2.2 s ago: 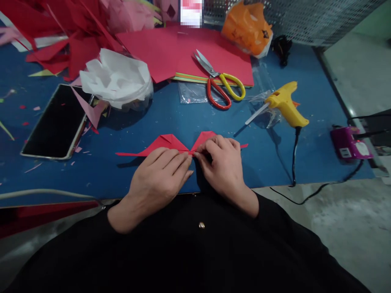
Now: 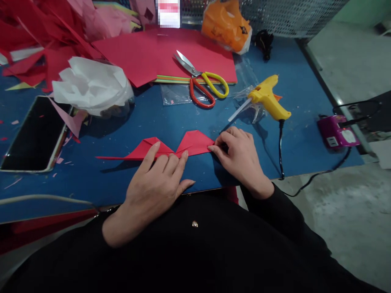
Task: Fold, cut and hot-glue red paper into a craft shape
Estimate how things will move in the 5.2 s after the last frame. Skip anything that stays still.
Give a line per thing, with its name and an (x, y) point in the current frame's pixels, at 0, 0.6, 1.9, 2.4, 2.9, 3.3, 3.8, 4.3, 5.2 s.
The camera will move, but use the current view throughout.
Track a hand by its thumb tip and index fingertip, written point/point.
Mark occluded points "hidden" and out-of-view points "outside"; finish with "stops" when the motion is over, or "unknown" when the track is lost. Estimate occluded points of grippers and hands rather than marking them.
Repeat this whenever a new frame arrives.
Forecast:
left hand: (193, 177)/(188, 152) (192, 178)/(188, 153) (178, 177)/(180, 163) (157, 158)/(157, 161) (153, 157)/(150, 165) (143, 158)/(139, 167) (130, 160)/(123, 168) (119, 161)/(114, 170) (170, 190)/(167, 166)
right hand: (211, 144)/(217, 149) (240, 146)/(240, 140) (196, 177)/(183, 158) (182, 175)/(171, 160) (172, 179)/(164, 159) (171, 180)/(163, 160) (172, 179)/(163, 160) (173, 180)/(161, 162) (174, 180)/(165, 163)

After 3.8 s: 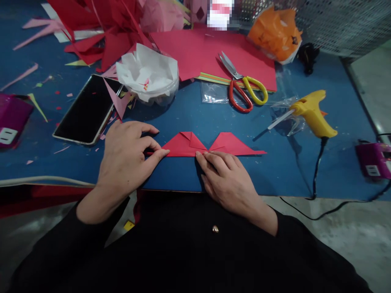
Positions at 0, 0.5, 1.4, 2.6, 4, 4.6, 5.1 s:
folded red paper shape: (208, 151) (207, 151) (208, 150) (208, 151) (203, 138) (204, 142) (204, 143)
yellow hot glue gun: (311, 109) (311, 109) (311, 109) (311, 109) (354, 100) (259, 164) (246, 164)
left hand: (166, 147)/(157, 154) (156, 146)/(149, 154) (199, 183)/(201, 160) (200, 179)/(198, 155) (196, 144)/(199, 144) (195, 148)/(199, 147) (194, 147)/(199, 148)
right hand: (203, 174)/(196, 153) (203, 174)/(193, 155) (204, 175)/(197, 156) (226, 173)/(223, 152) (331, 116)/(347, 106) (244, 171)/(242, 170) (233, 169)/(238, 171)

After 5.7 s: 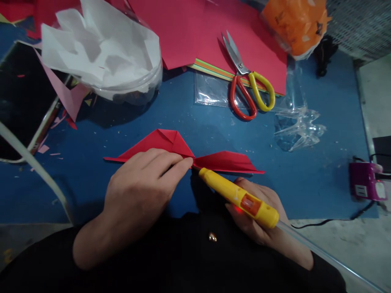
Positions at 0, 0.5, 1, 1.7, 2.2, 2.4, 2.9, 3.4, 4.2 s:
yellow hot glue gun: (244, 200) (244, 202) (245, 202) (261, 209) (305, 206) (302, 206) (298, 208) stops
right hand: (228, 200)/(237, 209) (228, 201)/(242, 211) (229, 200)/(242, 211) (239, 207)/(247, 214) (277, 211)/(272, 201) (277, 209)/(272, 203) (277, 211)/(274, 212) (278, 211)/(274, 210) (277, 212)/(274, 204)

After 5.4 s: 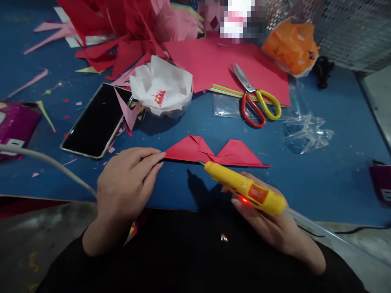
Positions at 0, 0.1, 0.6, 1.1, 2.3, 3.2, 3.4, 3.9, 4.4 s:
folded red paper shape: (215, 160) (214, 158) (206, 159) (206, 164) (206, 164) (207, 164) (207, 164) (209, 154) (211, 150)
yellow hot glue gun: (250, 189) (231, 183) (206, 185) (207, 187) (207, 188) (214, 193) (214, 195) (252, 175) (326, 121)
left hand: (159, 163)/(164, 154) (159, 165)/(165, 158) (154, 169)/(161, 167) (153, 171)/(160, 171) (153, 170)/(161, 170) (156, 170)/(160, 169) (156, 169)/(160, 169) (155, 165)/(159, 166) (156, 164)/(158, 160)
right hand: (232, 199)/(229, 199) (217, 192)/(217, 194) (195, 191)/(204, 197) (196, 194)/(201, 197) (196, 193)/(204, 200) (201, 198)/(213, 205) (201, 200)/(213, 208) (237, 187)/(230, 183) (323, 133)/(322, 131)

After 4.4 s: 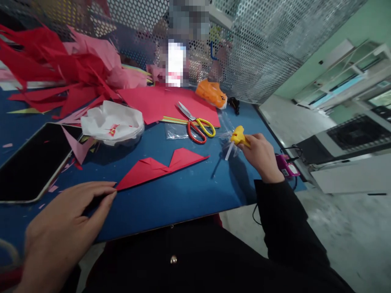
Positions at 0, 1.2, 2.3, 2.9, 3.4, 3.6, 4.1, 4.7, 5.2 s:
folded red paper shape: (169, 169) (172, 179) stops
left hand: (113, 193)/(116, 189) (163, 183)/(163, 186) (168, 180)/(169, 182) (180, 199)/(175, 183) (174, 198)/(175, 182) (174, 198)/(177, 181) (178, 201)/(181, 184) (180, 203)/(181, 184) (178, 207)/(178, 185)
right hand: (239, 143)/(240, 142) (183, 175)/(180, 179) (179, 176)/(177, 180) (179, 178)/(176, 176) (182, 193)/(174, 181) (181, 194)/(174, 182) (189, 198)/(182, 180) (198, 193)/(199, 173) (180, 205)/(176, 183)

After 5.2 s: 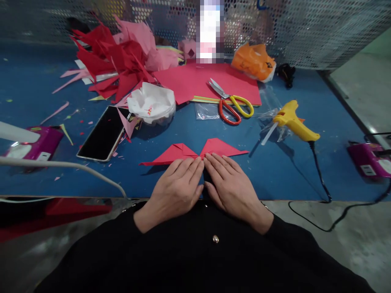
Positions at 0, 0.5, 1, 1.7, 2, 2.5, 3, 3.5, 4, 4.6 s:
left hand: (204, 183)/(205, 163) (188, 185)/(184, 164) (160, 187)/(159, 168) (206, 192)/(203, 165) (207, 190)/(203, 163) (206, 193)/(200, 165) (170, 186)/(161, 164) (170, 163)/(178, 157) (192, 166)/(201, 155) (185, 168)/(199, 155)
right hand: (206, 182)/(203, 161) (204, 182)/(199, 162) (205, 182)/(200, 162) (209, 179)/(206, 159) (232, 170)/(232, 152) (216, 177)/(216, 155) (226, 171)/(232, 153) (217, 155)/(207, 156) (203, 163)/(199, 152) (200, 173)/(198, 154)

